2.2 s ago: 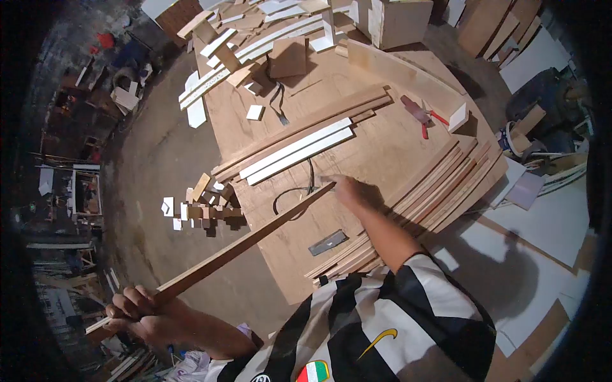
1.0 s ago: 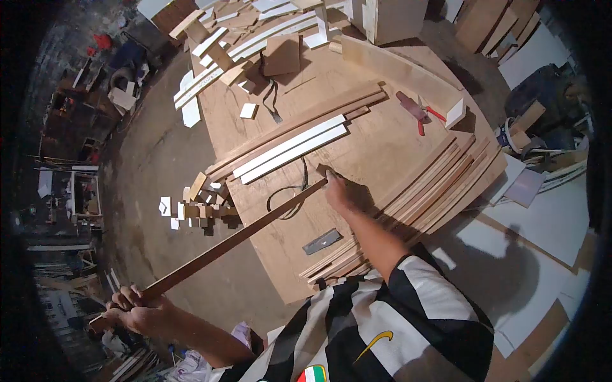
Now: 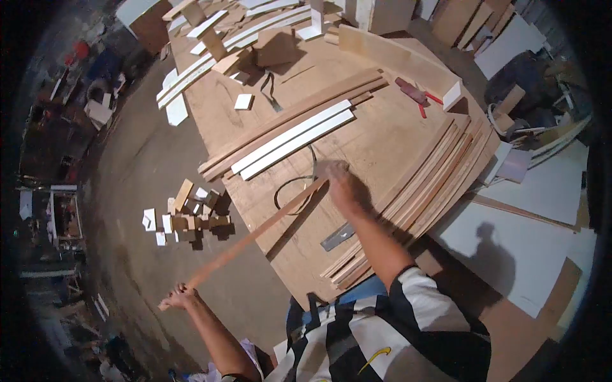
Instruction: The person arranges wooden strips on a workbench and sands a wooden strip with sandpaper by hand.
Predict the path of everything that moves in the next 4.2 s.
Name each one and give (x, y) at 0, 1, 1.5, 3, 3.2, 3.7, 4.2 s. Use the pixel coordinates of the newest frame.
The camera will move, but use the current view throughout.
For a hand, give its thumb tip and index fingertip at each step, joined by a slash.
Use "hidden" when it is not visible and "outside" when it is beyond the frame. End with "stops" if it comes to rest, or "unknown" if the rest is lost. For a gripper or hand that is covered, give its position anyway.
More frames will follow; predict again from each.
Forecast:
long wooden strip: (251, 238) (279, 240) (277, 238) (279, 236) (272, 237) (259, 235) (255, 229)
folded reddish-brown sandpaper: (331, 169) (341, 165) (334, 173) (315, 196) (327, 177) (326, 174) (316, 176)
left hand: (163, 299)/(171, 293) (211, 289)/(208, 294) (212, 292)/(208, 294) (214, 296)/(210, 302) (190, 296)/(198, 294) (163, 306)/(175, 294) (152, 299)/(165, 292)
right hand: (333, 181)/(331, 170) (347, 177)/(346, 165) (342, 185)/(339, 172) (329, 205)/(322, 195) (332, 192)/(327, 181) (335, 182)/(330, 174) (323, 186)/(317, 178)

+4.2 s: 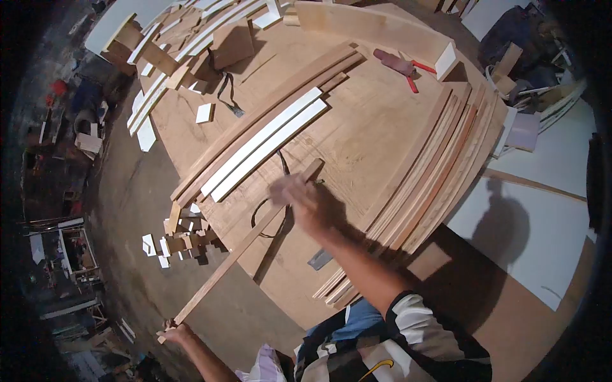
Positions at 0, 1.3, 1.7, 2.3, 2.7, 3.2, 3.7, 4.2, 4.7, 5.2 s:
long wooden strip: (243, 246) (243, 248) (239, 250) (237, 250) (244, 251) (248, 247) (244, 250) (236, 255) (201, 307) outside
folded reddish-brown sandpaper: (287, 189) (313, 172) (305, 186) (325, 170) (308, 198) (333, 171) (320, 180) (302, 196) (256, 247) (248, 267)
left hand: (154, 332)/(164, 324) (144, 339)/(152, 327) (130, 338)/(141, 329) (127, 336)/(138, 328) (126, 332)/(139, 327) (139, 322)/(150, 319) (151, 321)/(157, 323) (135, 341)/(138, 328) (117, 374)/(124, 365) unknown
right hand: (296, 200)/(289, 192) (320, 174)/(313, 173) (325, 182)/(319, 177) (334, 166)/(328, 166) (323, 197)/(317, 192) (338, 184)/(337, 169) (331, 193)/(330, 182) (308, 206)/(302, 191) (269, 256)/(254, 241) (271, 273)/(254, 260)

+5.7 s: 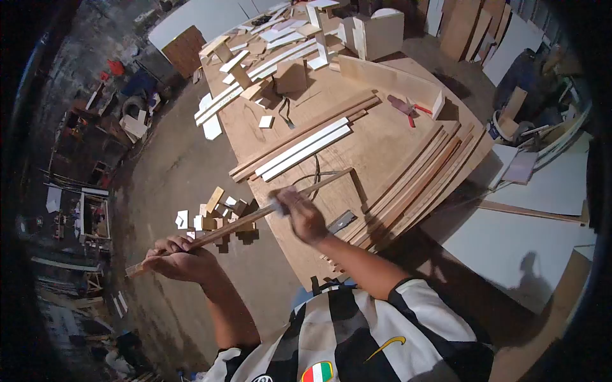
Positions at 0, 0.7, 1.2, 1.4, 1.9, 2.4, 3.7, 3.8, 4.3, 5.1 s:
long wooden strip: (256, 215) (243, 216) (254, 205) (261, 203) (256, 203) (251, 207) (268, 196) (270, 196) stops
folded reddish-brown sandpaper: (282, 202) (306, 185) (289, 192) (301, 186) (301, 186) (268, 200) (302, 183) (325, 169) (337, 164) (322, 176)
left hand: (147, 269)/(161, 250) (136, 259)/(160, 237) (143, 266)/(162, 240) (146, 272)/(165, 241) (145, 270)/(164, 238) (146, 271)/(165, 240) (143, 270)/(165, 239) (143, 270)/(164, 239) (142, 272)/(165, 242) (146, 276)/(164, 238)
right hand: (294, 205)/(284, 195) (312, 189)/(308, 179) (303, 195)/(293, 184) (314, 191)/(306, 175) (306, 205)/(305, 176) (273, 230)/(275, 191) (315, 198)/(308, 175) (333, 184)/(329, 165) (342, 174)/(339, 162) (335, 187)/(335, 168)

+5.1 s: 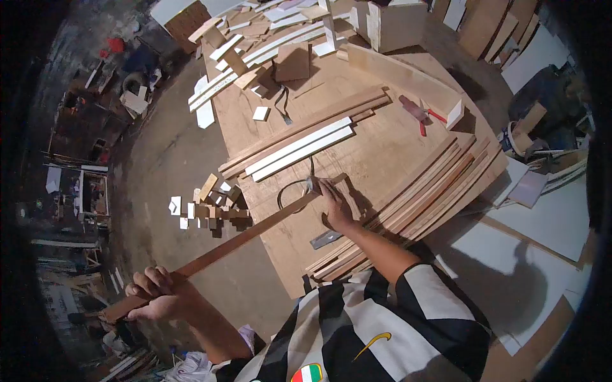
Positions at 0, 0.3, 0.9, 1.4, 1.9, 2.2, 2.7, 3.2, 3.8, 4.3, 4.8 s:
long wooden strip: (249, 235) (245, 234) (243, 233) (237, 237) (238, 239) (239, 239) (231, 241) (230, 238) (233, 237) stops
folded reddish-brown sandpaper: (315, 185) (307, 187) (289, 195) (293, 201) (306, 194) (305, 216) (311, 207) (333, 197) (294, 189) (308, 183) (308, 183)
left hand: (127, 317)/(137, 287) (125, 308)/(134, 283) (123, 301)/(131, 284) (126, 306)/(133, 285) (130, 314)/(134, 291) (129, 314)/(134, 292) (129, 307)/(133, 284) (127, 302)/(132, 280) (127, 305)/(136, 284) (129, 309)/(137, 289) (127, 304)/(138, 283)
right hand: (328, 199)/(330, 178) (321, 202)/(316, 182) (293, 223)/(297, 192) (296, 217)/(290, 194) (313, 207)/(311, 197) (327, 222)/(313, 208) (324, 206)/(312, 201) (343, 195)/(339, 187) (308, 202)/(299, 189) (316, 187)/(307, 179) (313, 191)/(308, 181)

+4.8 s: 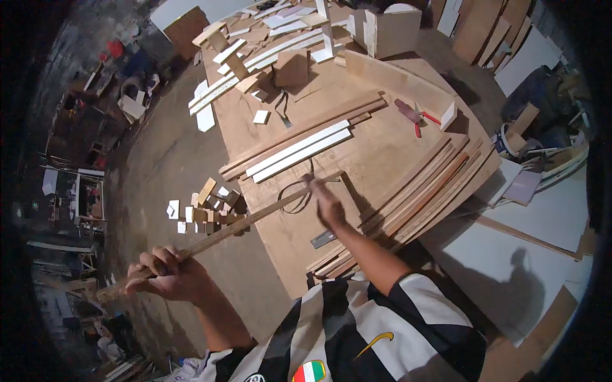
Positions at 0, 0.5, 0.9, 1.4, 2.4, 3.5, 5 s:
long wooden strip: (244, 223) (243, 222) (236, 229) (234, 228) (239, 222) (257, 220) (252, 225)
folded reddish-brown sandpaper: (310, 180) (283, 193) (254, 210) (288, 190) (312, 177) (325, 173) (325, 201)
left hand: (130, 293)/(144, 270) (134, 286)/(144, 266) (138, 288)/(145, 268) (136, 282)/(146, 265) (131, 280)/(142, 258) (139, 296)/(144, 271) (167, 273)/(174, 269)
right hand: (314, 189)/(310, 179) (295, 206)/(285, 191) (274, 228)/(263, 209) (296, 205)/(287, 186) (315, 183)/(308, 176) (326, 178)/(318, 173) (328, 197)/(327, 194)

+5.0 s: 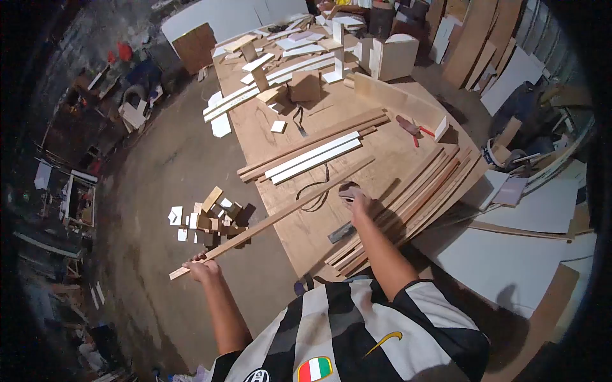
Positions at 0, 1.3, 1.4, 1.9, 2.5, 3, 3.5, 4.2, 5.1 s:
long wooden strip: (278, 216) (376, 129) (352, 118) (307, 123) (244, 165) (237, 193) (242, 218) (259, 238) (279, 227)
folded reddish-brown sandpaper: (348, 191) (388, 93) (368, 93) (324, 102) (252, 143) (242, 171) (267, 187) (305, 208) (332, 198)
left hand: (183, 264)/(192, 259) (306, 152)/(311, 145) (314, 107)/(316, 85) (270, 65)/(291, 51) (194, 156)/(201, 127) (243, 193)/(228, 182) (130, 251)/(155, 224) (145, 296)/(170, 279) (144, 296)/(173, 278)
right hand: (352, 186)/(349, 186) (366, 119)/(383, 118) (338, 124)/(358, 118) (304, 136)/(319, 127) (248, 180)/(265, 160) (256, 197)/(255, 189) (282, 192)/(278, 161) (313, 225)/(308, 210) (337, 207)/(330, 198)

